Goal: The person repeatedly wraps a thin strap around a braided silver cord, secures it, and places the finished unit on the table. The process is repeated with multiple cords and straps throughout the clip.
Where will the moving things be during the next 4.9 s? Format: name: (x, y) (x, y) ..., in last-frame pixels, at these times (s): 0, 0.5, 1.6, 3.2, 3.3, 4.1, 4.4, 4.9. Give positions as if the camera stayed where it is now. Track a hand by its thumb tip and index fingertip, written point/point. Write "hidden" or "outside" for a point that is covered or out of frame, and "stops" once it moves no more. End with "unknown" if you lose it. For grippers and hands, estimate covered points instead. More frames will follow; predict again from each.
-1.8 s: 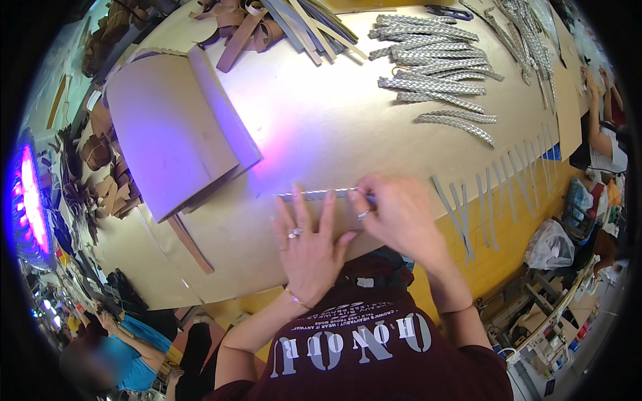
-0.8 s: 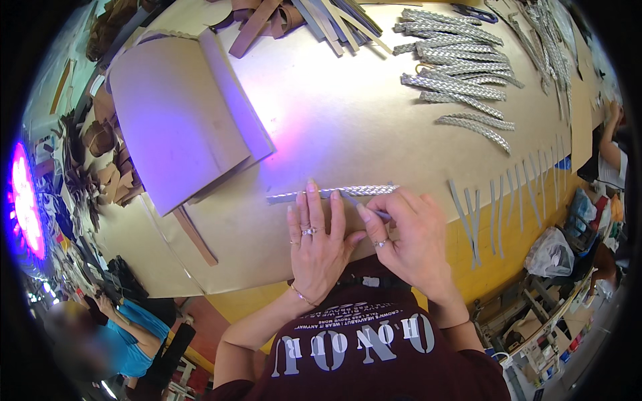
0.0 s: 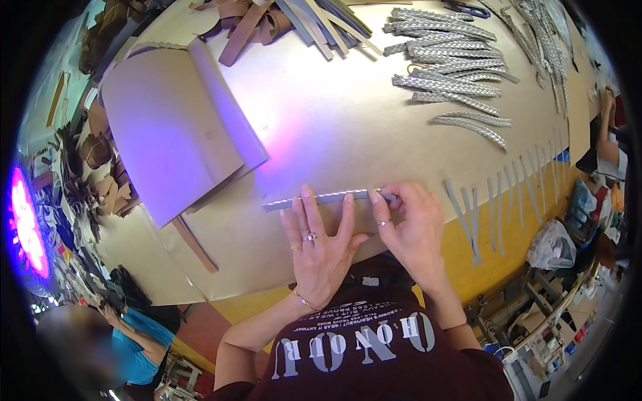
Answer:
thin gray strap: (328, 198) (325, 200) (323, 199) (274, 234) stops
braided silver cord: (328, 194) (326, 195) (326, 195) (248, 218) stops
braided silver cord: hidden hidden hidden (394, 103) (396, 135) (490, 128) stops
braided silver cord: hidden hidden hidden hidden hidden hidden (449, 53) (444, 187)
left hand: (362, 234)/(346, 195) (361, 232)/(346, 195) (355, 234)/(337, 196) (292, 34)/(352, 37) (257, 53)/(331, 63) (398, 78)/(398, 55) (412, 49)/(410, 39) (389, 202)/(376, 204)
right hand: (376, 197)/(386, 197) (386, 198)/(393, 200) (390, 191)/(407, 190) (437, 140)/(436, 159) (441, 184)/(441, 197) (477, 104)/(485, 106) (469, 63)/(477, 56) (480, 176)/(476, 169)

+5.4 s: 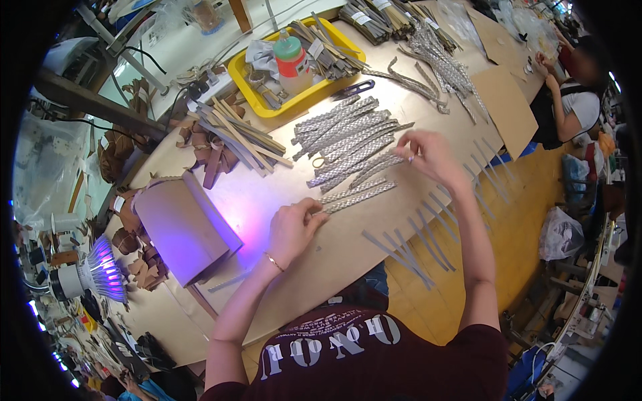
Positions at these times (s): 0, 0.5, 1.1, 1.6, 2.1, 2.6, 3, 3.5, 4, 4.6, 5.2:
braided silver cord: (377, 168) (366, 174) (362, 258) (356, 202) (356, 203) (356, 203) hidden hidden hidden hidden hidden
braided silver cord: hidden hidden (356, 169) (356, 169) (369, 167) (366, 229) (351, 197) (346, 191) (346, 191) hidden hidden
braided silver cord: hidden hidden hidden hidden hidden hidden hidden (345, 175) (363, 218) (354, 194) hidden
left hand: (326, 217)/(316, 210) (326, 206)/(317, 192) (329, 276)/(320, 280) (324, 217)/(312, 214) (335, 192)/(328, 156) (330, 246)/(321, 252) (336, 219)/(322, 214) (313, 181)/(304, 162) (343, 228)/(331, 219) (331, 219)/(312, 221) (323, 197)/(324, 184)
right hand: (395, 159)/(402, 156) (392, 174)/(398, 164) (397, 244)/(402, 239) (393, 161)/(404, 151) (403, 164)/(409, 162) (401, 212)/(402, 207) (380, 166)/(390, 155) (379, 169)/(379, 165) (401, 208)/(401, 203) (386, 164)/(390, 157) (395, 185)/(390, 181)

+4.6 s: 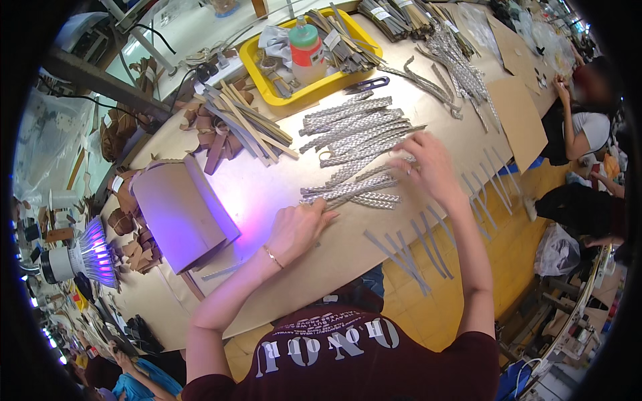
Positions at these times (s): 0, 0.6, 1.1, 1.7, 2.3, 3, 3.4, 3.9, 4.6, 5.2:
braided silver cord: hidden (361, 183) (361, 212) hidden hidden hidden hidden hidden hidden hidden
braided silver cord: hidden hidden (382, 137) (381, 151) (364, 240) (358, 192) (356, 193) (352, 195) (352, 195) hidden
braided silver cord: (393, 163) (393, 163) (393, 163) (393, 163) (393, 163) (432, 145) (385, 200) (360, 297) (334, 264) (373, 189)
left hand: (333, 215)/(314, 215) (327, 192)/(330, 179) (335, 225)/(333, 221) (342, 175)/(337, 151) (326, 265)/(311, 277) (334, 215)/(334, 189) (346, 213)/(342, 182) (317, 312)/(297, 314) (312, 284)/(291, 293) (333, 220)/(328, 217)
right hand: (394, 164)/(399, 157) (402, 187)/(397, 181) (400, 200)/(399, 192) (412, 145)/(415, 140) (405, 227)/(416, 220) (452, 157)/(456, 151) (409, 211)/(411, 200) (410, 291)/(419, 277) (400, 249)/(392, 234) (386, 231)/(381, 199)

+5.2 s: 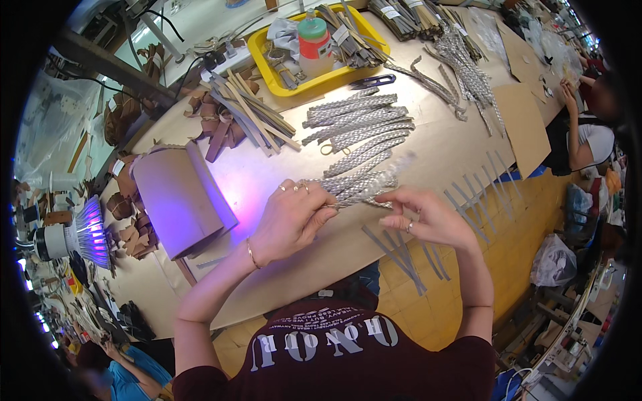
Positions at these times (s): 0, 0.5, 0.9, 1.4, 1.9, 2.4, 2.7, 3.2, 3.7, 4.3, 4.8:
braided silver cord: (373, 183) (422, 135) (350, 72) (358, 88) stops
braided silver cord: hidden hidden hidden (361, 159) (362, 166) (351, 217) (355, 234) (357, 177) hidden hidden hidden
braided silver cord: hidden hidden hidden hidden (370, 147) (370, 147) (370, 147) (370, 147) (367, 147) (372, 124) (316, 218)
left hand: (332, 213)/(327, 210) (351, 179)/(348, 157) (340, 173)/(336, 162) (339, 163)/(336, 160) (331, 171)/(327, 171) (320, 243)/(320, 254) (313, 252)/(312, 263) (318, 196)/(312, 190) (360, 238)/(355, 196) (371, 212)/(355, 169) (279, 208)/(293, 199)
right hand: (385, 228)/(381, 196) (443, 127)/(432, 131) (389, 70)/(384, 81) (381, 162)/(384, 148) (394, 175)/(397, 167) (405, 239)/(398, 234) (392, 249)/(386, 242) (399, 147)/(406, 140) (386, 147)/(391, 135) (391, 135)/(397, 133) (345, 225)/(355, 221)

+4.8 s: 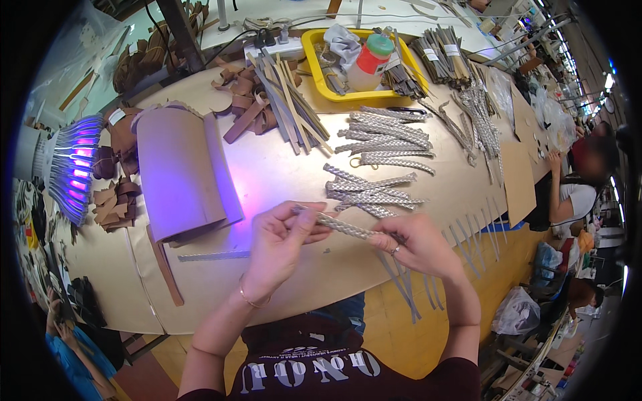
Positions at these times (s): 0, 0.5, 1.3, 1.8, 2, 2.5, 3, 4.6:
braided silver cord: (343, 228) (369, 211) hidden hidden hidden hidden hidden hidden
braided silver cord: (397, 162) (397, 162) (384, 200) (375, 295) (374, 250) hidden hidden hidden
braided silver cord: hidden hidden hidden hidden hidden (389, 153) (407, 129) (329, 241)
left hand: (309, 209)/(319, 204) (332, 203)/(334, 195) (343, 223)/(340, 198) (327, 294)/(332, 316) (337, 258)/(341, 263) (375, 273)/(382, 236) (392, 229)/(391, 187) (315, 302)/(302, 263)
right hand: (369, 240)/(376, 238) (395, 224)/(399, 229) (416, 209)/(427, 201) (411, 288)/(413, 278) (407, 243)/(408, 237) (404, 152)/(412, 145) (416, 149)/(419, 148) (362, 244)/(354, 232)

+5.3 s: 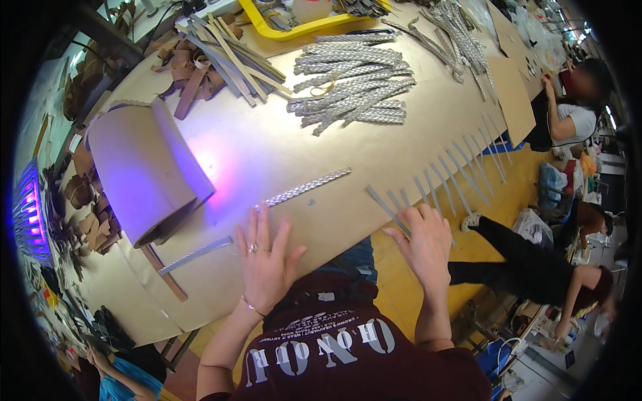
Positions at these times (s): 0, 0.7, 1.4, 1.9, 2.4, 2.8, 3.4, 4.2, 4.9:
braided silver cord: (304, 187) (304, 187) (304, 187) (304, 187) (304, 187) (285, 200) (282, 201) (294, 198) (294, 198)
thin gray strap: (388, 211) (355, 239) (298, 229) (301, 222) (288, 202) (287, 202) (284, 204) (293, 203) (295, 201)
left hand: (296, 247)/(286, 217) (333, 234)/(335, 214) (282, 239)/(278, 220) (287, 238)/(277, 229) (276, 233)/(254, 212) (281, 234)/(259, 213) (283, 236)/(260, 212) (283, 238)/(256, 211) (315, 239)/(277, 202)
right hand: (389, 228)/(405, 217) (375, 249)/(379, 247) (288, 238)/(286, 225) (297, 241)/(298, 225) (284, 205)/(289, 201) (277, 204)/(283, 203) (276, 204)/(281, 203) (294, 199)/(304, 201) (298, 197)/(309, 198)

